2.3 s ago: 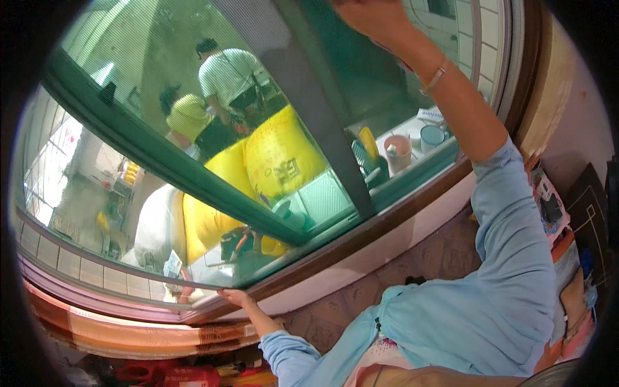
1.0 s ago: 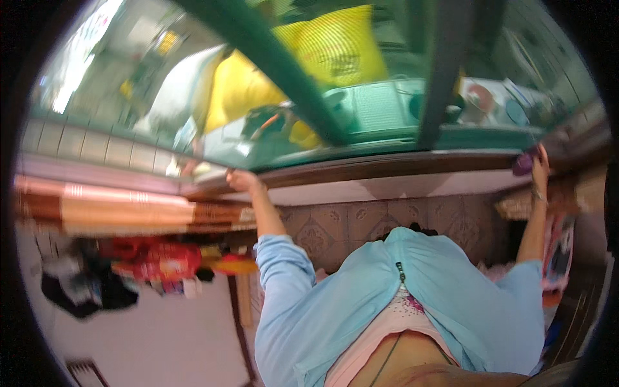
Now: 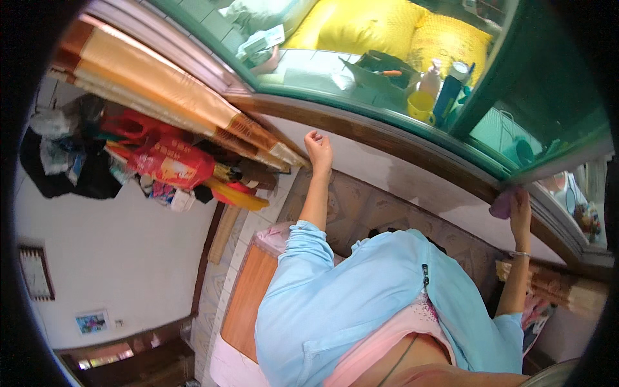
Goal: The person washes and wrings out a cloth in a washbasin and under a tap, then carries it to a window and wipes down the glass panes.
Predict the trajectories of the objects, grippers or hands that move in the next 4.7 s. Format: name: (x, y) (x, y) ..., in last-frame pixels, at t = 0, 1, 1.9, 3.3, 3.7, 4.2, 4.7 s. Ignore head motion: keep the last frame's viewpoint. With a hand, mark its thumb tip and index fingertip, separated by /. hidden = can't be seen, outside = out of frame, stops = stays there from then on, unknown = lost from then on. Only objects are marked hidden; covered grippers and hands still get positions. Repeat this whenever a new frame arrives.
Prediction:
purple cloth: (502, 205) (476, 196) (513, 200) (490, 181) (502, 197) (517, 220) (529, 241)
green-tinted sliding window pane: (542, 97) (505, 37) (510, 96) (512, 72) (469, 12) (454, 15) (462, 28)
left hand: (328, 132)/(318, 127) (429, 158)/(431, 157) (486, 185)/(488, 181) (467, 137)/(453, 129) (472, 143)/(456, 129) (484, 148)/(473, 131) (485, 172)/(482, 155)
right hand: (515, 196)/(518, 187) (485, 196)/(480, 190) (518, 182)/(524, 173) (492, 164)/(497, 160) (481, 157)/(483, 151) (456, 144)/(459, 139) (539, 228)/(536, 219)

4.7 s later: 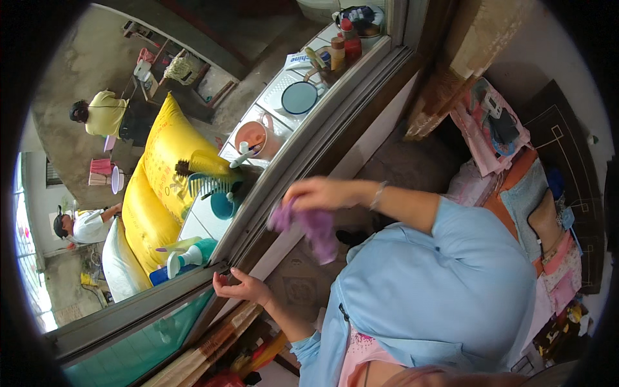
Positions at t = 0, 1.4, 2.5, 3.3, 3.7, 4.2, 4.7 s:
purple cloth: (308, 227) hidden hidden hidden (100, 86) outside outside
clear sliding window pane: (184, 126) (184, 126) (184, 126) (184, 126) (184, 126) (200, 103) (202, 104)
left hand: (230, 269)/(215, 274) (235, 220)/(227, 229) (215, 236)/(202, 248) (140, 282)/(124, 296) (145, 283)/(132, 296) (137, 278)/(127, 292) (138, 288)/(129, 302)

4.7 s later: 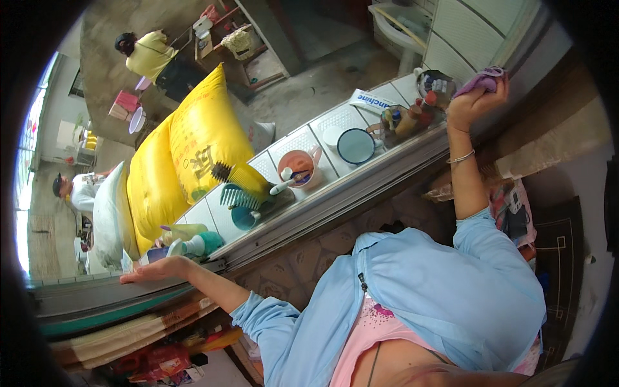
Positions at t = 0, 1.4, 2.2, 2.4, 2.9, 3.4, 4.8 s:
purple cloth: (482, 81) (427, 133) hidden hidden (46, 177) hidden (90, 182)
clear sliding window pane: (256, 106) (171, 108) (67, 96) stops
left hand: (138, 271)/(123, 277) (179, 241)/(153, 252) (219, 237)/(184, 246) (225, 242)/(189, 253) (241, 272)/(213, 287) (238, 252)/(208, 268) (262, 257)/(235, 268)
right hand: (480, 77)/(493, 70) (435, 105)/(423, 96) unknown

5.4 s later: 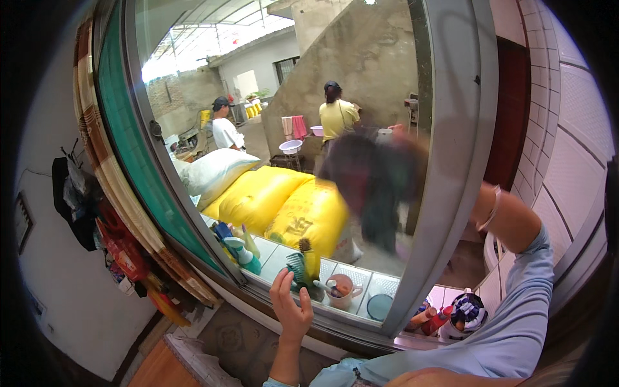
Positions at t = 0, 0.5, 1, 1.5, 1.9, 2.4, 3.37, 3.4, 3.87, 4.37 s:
purple cloth: (372, 184) (421, 185) (405, 226) (391, 256) (433, 169) (409, 284) (447, 159) (444, 153) (451, 293) hidden
left hand: (308, 284)/(297, 268) (297, 287)/(286, 271) (199, 219)/(186, 206) (203, 215)/(188, 201) (204, 216)/(189, 203) stops
right hand: (418, 128)/(385, 161) (422, 146)/(405, 143) outside (390, 266)/(401, 240) (436, 165)/(435, 126) (441, 257)/(442, 240) (497, 137)/(481, 139) (497, 134)/(481, 136) (490, 216)/(493, 216) unknown

